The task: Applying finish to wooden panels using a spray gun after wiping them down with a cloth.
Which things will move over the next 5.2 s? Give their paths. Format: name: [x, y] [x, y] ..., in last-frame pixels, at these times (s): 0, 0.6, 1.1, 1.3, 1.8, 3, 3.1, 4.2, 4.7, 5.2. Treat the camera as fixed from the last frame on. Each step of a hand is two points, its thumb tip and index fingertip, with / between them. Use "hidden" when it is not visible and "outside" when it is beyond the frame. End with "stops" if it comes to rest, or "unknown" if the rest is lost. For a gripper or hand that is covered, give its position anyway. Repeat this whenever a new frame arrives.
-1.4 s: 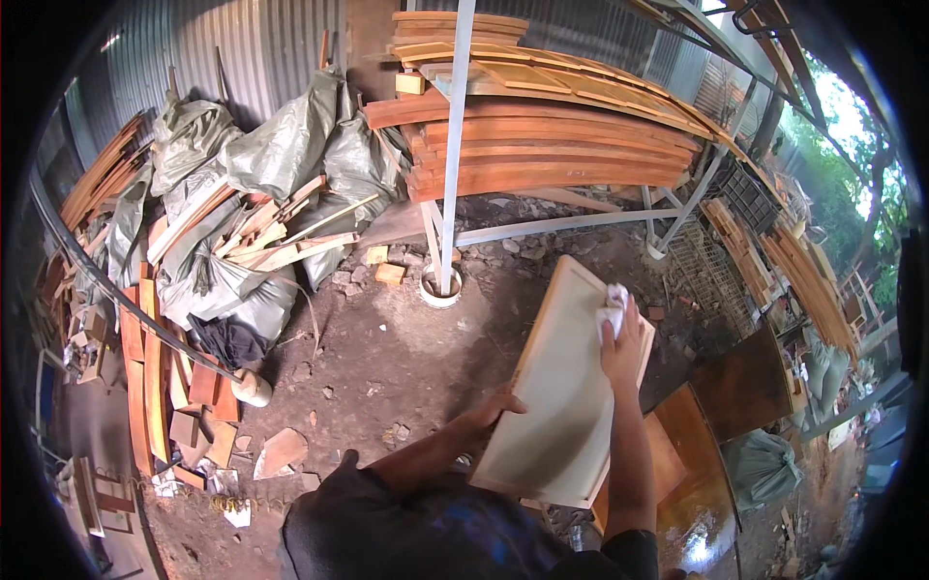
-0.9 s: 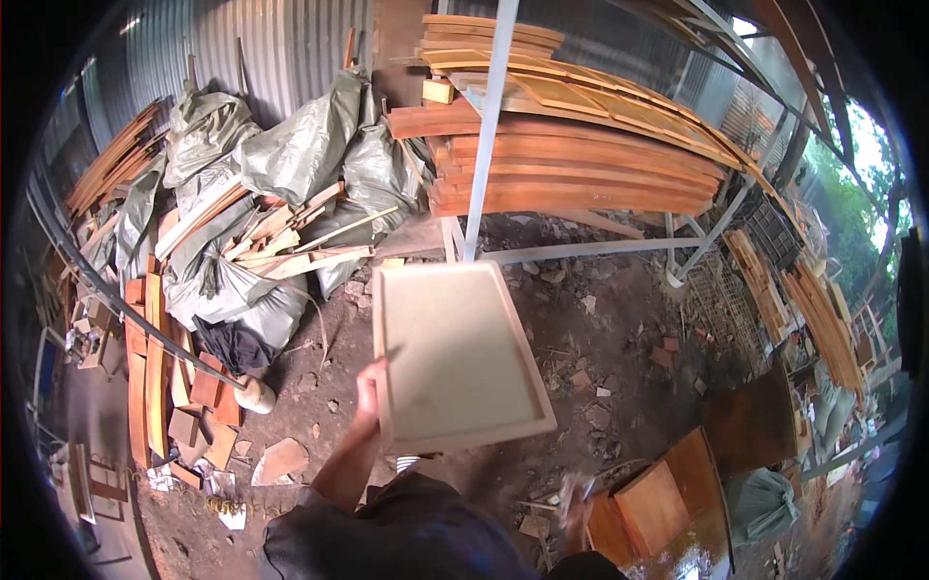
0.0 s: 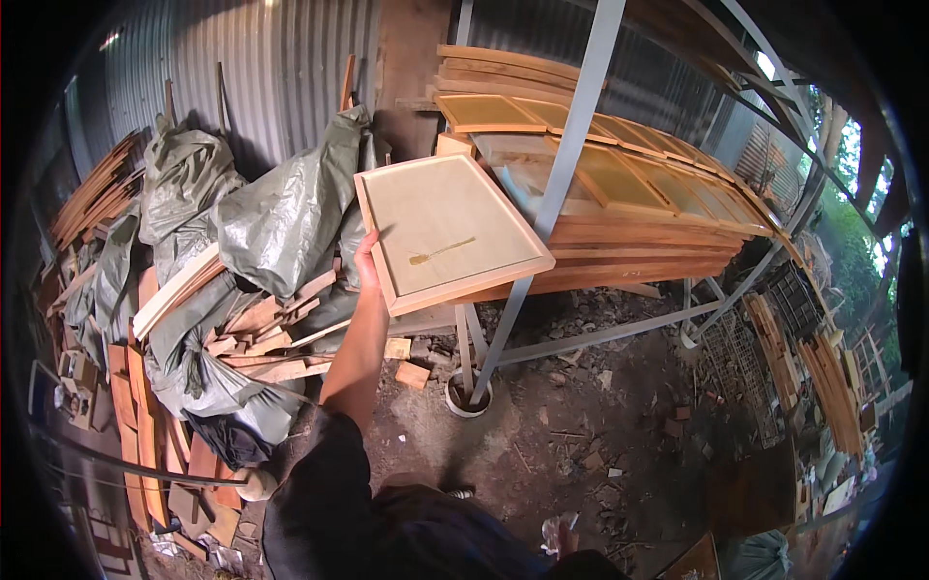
pale wooden framed panel: [447, 229] [428, 184] [435, 176] [442, 172] [455, 164] [464, 164] [463, 164] [456, 165] [374, 209] [425, 334]
small white wiping cloth: [557, 532] [530, 502] [495, 506] [487, 500] [490, 493] [484, 492] [485, 492] [477, 494] [484, 489] [536, 458]
left hand: [369, 233]/[392, 220] [366, 182]/[386, 176] [375, 172]/[394, 167] [384, 168]/[402, 163] [408, 158]/[423, 156] [415, 152]/[434, 150] [416, 152]/[435, 150] [406, 158]/[425, 155] [307, 203]/[327, 197] [356, 325]/[374, 327]
right hand: [554, 525]/[554, 527] [534, 494]/[529, 495] [499, 495]/[494, 499] [492, 494]/[489, 495] [495, 486]/[491, 489] [485, 487]/[482, 487] [486, 487]/[483, 487] [478, 490]/[472, 492] [482, 482]/[476, 488] [515, 468]/[542, 455]

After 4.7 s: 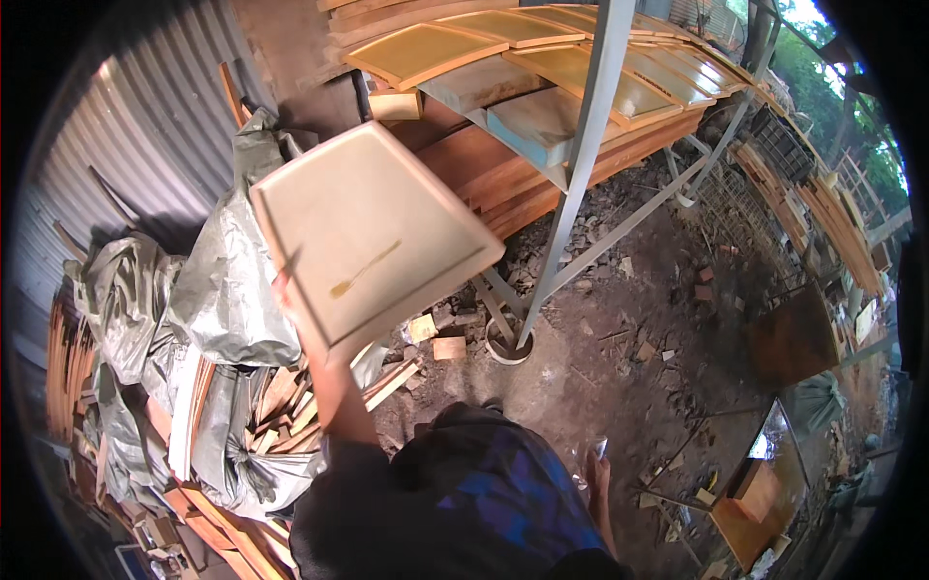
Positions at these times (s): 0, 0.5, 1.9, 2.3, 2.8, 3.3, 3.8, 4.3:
pale wooden framed panel: [370, 235] [516, 373] outside outside outside [764, 512] [763, 502] [767, 490]
small white wiping cloth: [595, 457] [669, 453] outside outside outside outside outside hidden
left hand: [283, 274]/[302, 248] [437, 404]/[456, 392] outside outside outside/[779, 575] [764, 505]/[760, 499] [747, 500]/[747, 503] [751, 492]/[749, 495]
right hand: [591, 452]/[586, 457] [655, 470]/[672, 446] outside outside outside outside outside outside

